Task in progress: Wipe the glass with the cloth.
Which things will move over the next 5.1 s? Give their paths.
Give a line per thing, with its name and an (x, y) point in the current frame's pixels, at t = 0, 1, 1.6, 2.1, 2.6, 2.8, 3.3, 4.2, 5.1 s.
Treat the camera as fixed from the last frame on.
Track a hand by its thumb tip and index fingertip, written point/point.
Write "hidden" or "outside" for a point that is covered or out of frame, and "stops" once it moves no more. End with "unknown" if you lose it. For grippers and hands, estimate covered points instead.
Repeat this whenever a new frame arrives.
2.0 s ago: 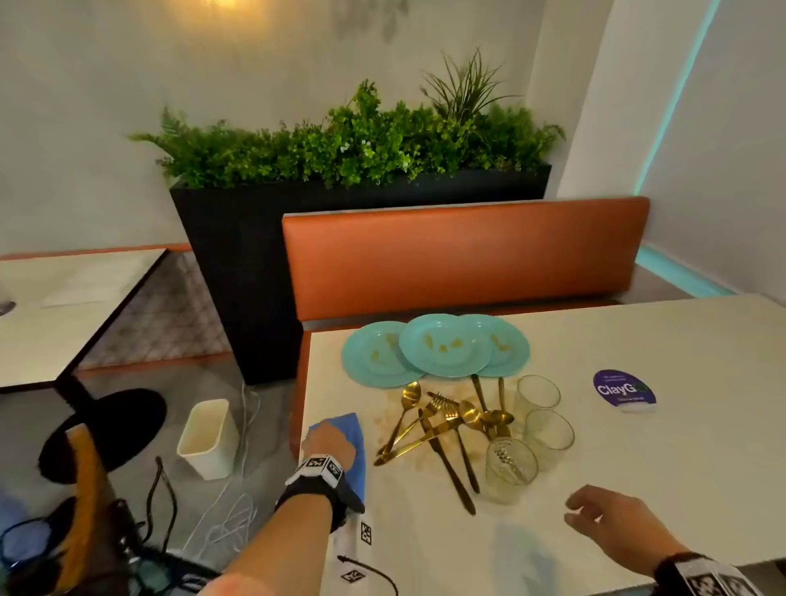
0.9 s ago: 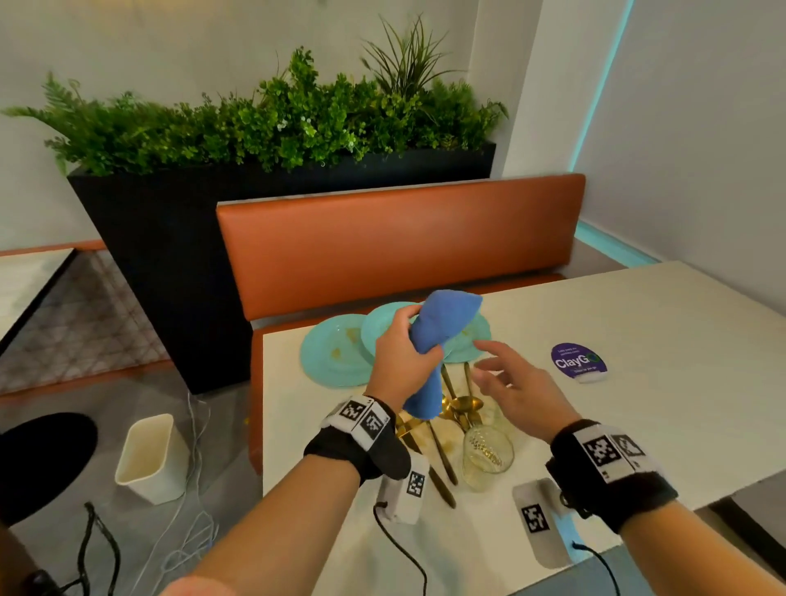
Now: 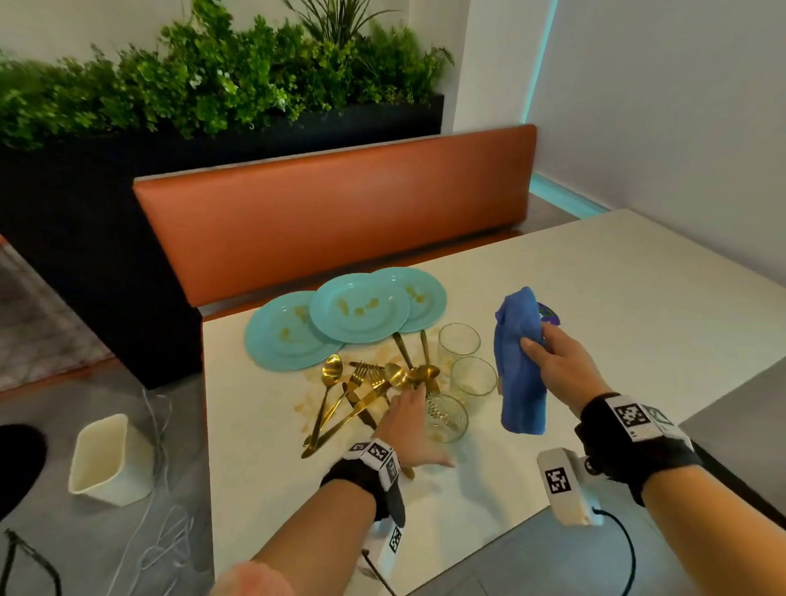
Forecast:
blue cloth: (519, 359) (504, 362) (524, 397) (515, 390) (503, 390) (483, 373) (465, 372) (428, 368) (415, 399)
clear drinking glass: (443, 420) (470, 370) (507, 359) (499, 349) (491, 350) (497, 365) (502, 364) (339, 408) (252, 422)
left hand: (457, 457)/(422, 380) (505, 398)/(483, 347) (528, 378)/(528, 324) (506, 383)/(508, 321) (500, 384)/(502, 320) (493, 392)/(508, 334) (500, 387)/(509, 325) (361, 436)/(320, 381) (286, 438)/(209, 418)
right hand: (524, 339)/(520, 342) (502, 355)/(501, 348) (500, 358)/(486, 350) (484, 354)/(477, 362) (465, 357)/(466, 348) (496, 373)/(493, 377) (502, 375)/(495, 384) (428, 344)/(411, 338) (407, 372)/(398, 380)

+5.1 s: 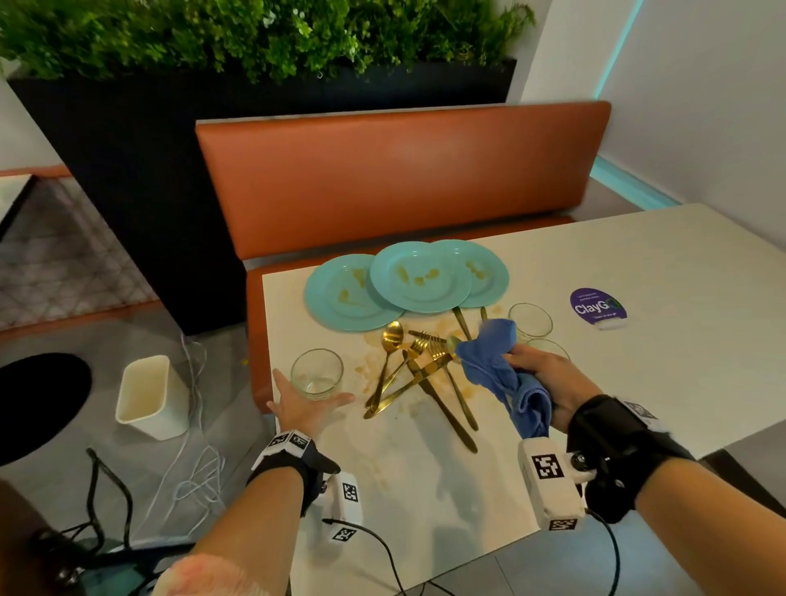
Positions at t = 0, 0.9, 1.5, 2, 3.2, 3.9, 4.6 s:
blue cloth: (504, 375) (642, 352) (675, 347) (610, 343) (561, 399) (560, 368) (508, 392)
clear drinking glass: (549, 353) (549, 353) (563, 362) (600, 347) (552, 369) (483, 371) (333, 447)
left hand: (352, 397)/(276, 369) (553, 396)/(506, 349) (574, 392)/(534, 350) (619, 372)/(604, 355) (554, 404)/(557, 345) (498, 402)/(472, 340) (368, 471)/(313, 431)
right hand: (498, 346)/(484, 353) (648, 323)/(625, 327) (678, 318)/(659, 325) (630, 405)/(600, 389) (542, 373)/(523, 353) (565, 345)/(547, 336) (509, 369)/(490, 365)

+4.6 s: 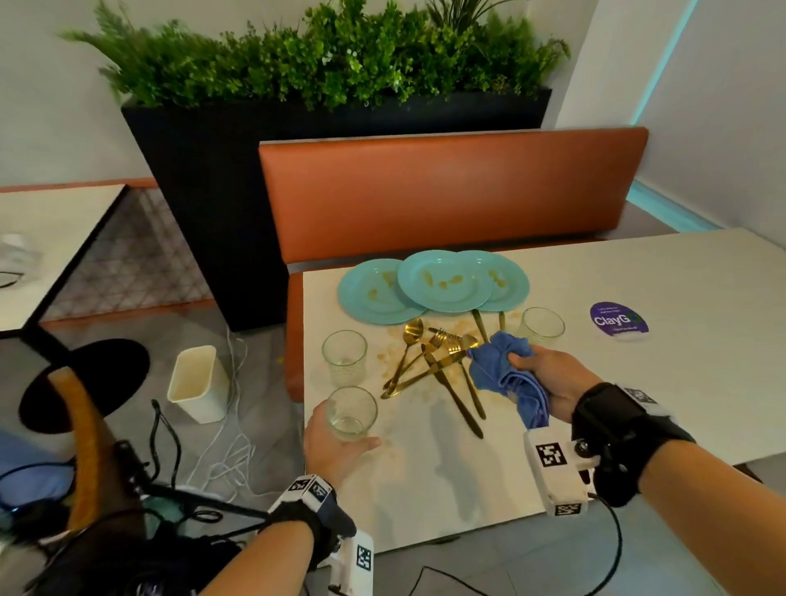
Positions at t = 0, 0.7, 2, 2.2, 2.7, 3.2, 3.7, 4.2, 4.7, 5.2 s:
blue cloth: (507, 372) (530, 374) (655, 317) (607, 313) (558, 380) (535, 426) (510, 445) (507, 454) (544, 417) (545, 435)
clear drinking glass: (350, 414) (352, 394) stops
clear drinking glass: (540, 328) (540, 328) (587, 320) (582, 327) (571, 366) (539, 399) (505, 415) (488, 433) (408, 444) (373, 449)
left hand: (379, 438)/(335, 401) (414, 380)/(342, 338) (601, 351)/(580, 297) (615, 355)/(590, 301) (568, 395)/(584, 334) (539, 428)/(552, 361) (509, 446)/(521, 376) (502, 464)/(497, 392) (432, 475)/(391, 419) (405, 477)/(352, 432)
right hand: (509, 352)/(492, 348) (531, 356)/(516, 350) (654, 315)/(649, 319) (613, 340)/(589, 336) (565, 373)/(551, 375) (527, 402)/(513, 400) (489, 419)/(480, 416) (485, 426)/(474, 432) (545, 404)/(536, 403) (550, 419)/(545, 419)

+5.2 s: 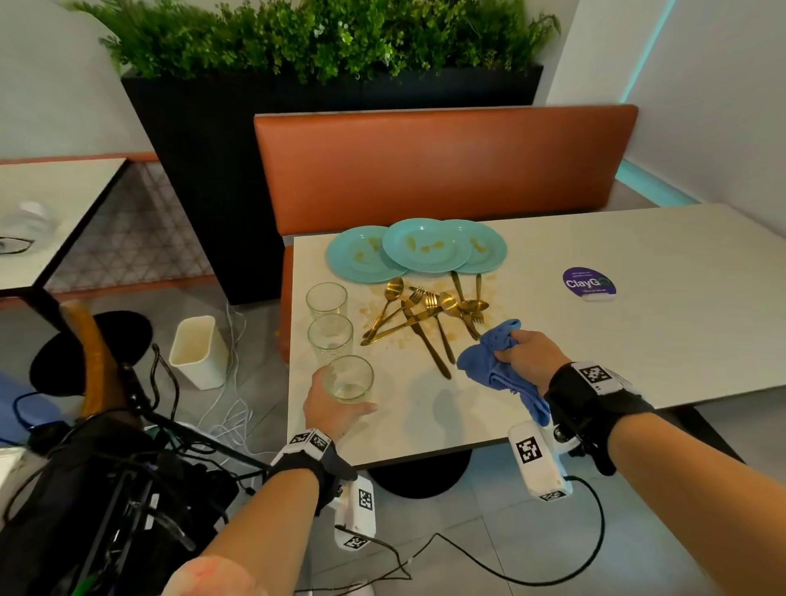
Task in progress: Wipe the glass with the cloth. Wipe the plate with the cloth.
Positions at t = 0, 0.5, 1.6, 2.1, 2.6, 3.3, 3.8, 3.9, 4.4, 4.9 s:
blue cloth: (499, 365) (502, 354) (506, 256) (498, 243) (534, 211) (554, 233) (586, 205) (540, 218) (531, 243) (566, 248)
turquoise plate: (426, 245) (426, 245) (425, 247) (430, 238) (501, 221) (531, 217) (541, 221) (550, 215) (549, 222) (549, 231)
left hand: (375, 404)/(330, 367) (379, 372)/(321, 334) (400, 248)/(384, 247) (401, 234)/(401, 236) (456, 189)/(463, 192) (484, 175)/(493, 178) (494, 176)/(504, 176) (501, 169)/(508, 175) (505, 176)/(504, 187) (508, 180)/(520, 185)
right hand: (502, 350)/(501, 353) (500, 340)/(500, 335) (512, 244)/(508, 249) (505, 236)/(497, 238) (522, 240)/(521, 246) (569, 255)/(549, 241) (579, 233)/(571, 219) (539, 241)/(528, 227) (538, 260)/(519, 256) (571, 258)/(553, 260)

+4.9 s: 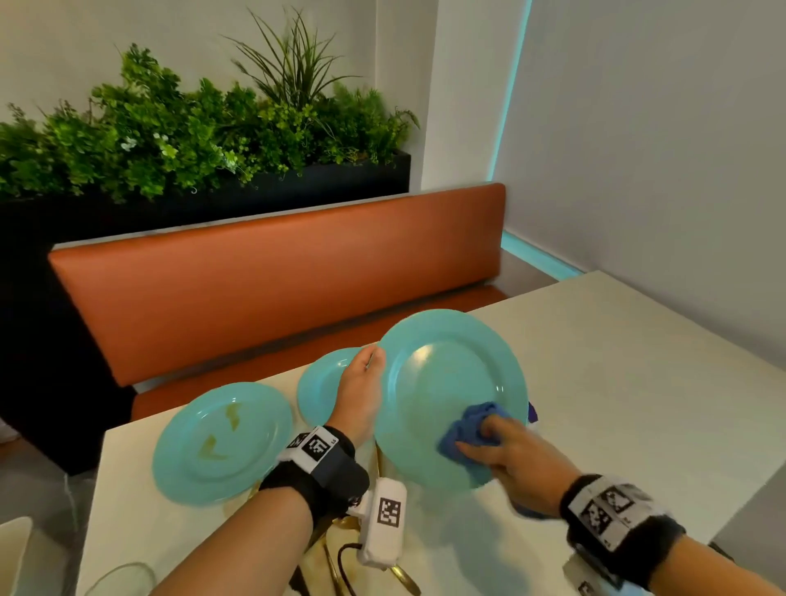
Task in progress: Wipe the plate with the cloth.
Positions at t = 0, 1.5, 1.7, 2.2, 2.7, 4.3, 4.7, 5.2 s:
blue cloth: (473, 436) (425, 400) (418, 478) (445, 420) (557, 474) (501, 464) (500, 424) (478, 333)
turquoise plate: (448, 398) (464, 417) (455, 428) (481, 450) (507, 562) stops
turquoise plate: (329, 386) (329, 386) (329, 386) (329, 386) (329, 386) (350, 385) (366, 345) (408, 327)
left hand: (380, 347)/(398, 350) (397, 368)/(411, 379) (388, 378)/(403, 385) (414, 395)/(428, 402) (444, 474)/(458, 491) (326, 405)/(325, 411) (336, 373)/(332, 364) (345, 335)/(358, 323)
right hand: (483, 455)/(461, 455) (414, 437)/(397, 403) (436, 525)/(403, 502) (436, 466)/(419, 416) (568, 495)/(551, 452) (500, 443)/(494, 437) (500, 397)/(490, 381) (467, 359)/(464, 359)

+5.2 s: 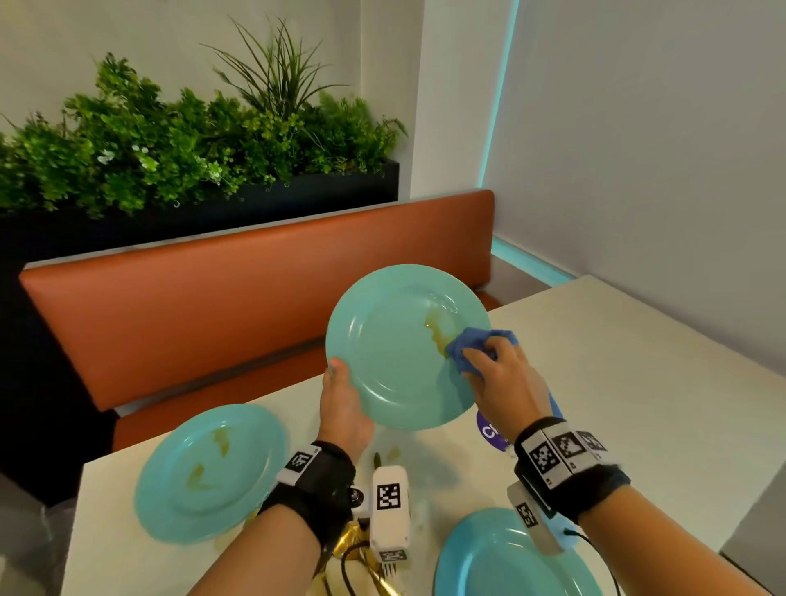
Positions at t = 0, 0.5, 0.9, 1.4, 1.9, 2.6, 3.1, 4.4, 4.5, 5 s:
blue cloth: (480, 349) (497, 371) (486, 401) (492, 414) (504, 386) (463, 337) (517, 334) (484, 550) (527, 595) (598, 553)
turquoise plate: (408, 345) (430, 363) (438, 381) (440, 390) (450, 384) (474, 393) (460, 408) (526, 508) (515, 524) outside
left hand: (341, 355)/(354, 342) (360, 360)/(371, 345) (366, 372)/(382, 362) (367, 373)/(385, 365) (375, 364)/(393, 354) (399, 363)/(423, 359) (382, 376)/(406, 371) (447, 456)/(466, 458) (444, 480)/(463, 483) (459, 577)/(450, 572)
right hand: (470, 377)/(467, 377) (492, 387)/(477, 374) (500, 440)/(485, 422) (515, 448)/(487, 423) (521, 418)/(502, 401) (457, 375)/(451, 339) (519, 363)/(501, 344) (494, 581)/(467, 563) outside/(513, 594) (596, 543)/(583, 525)

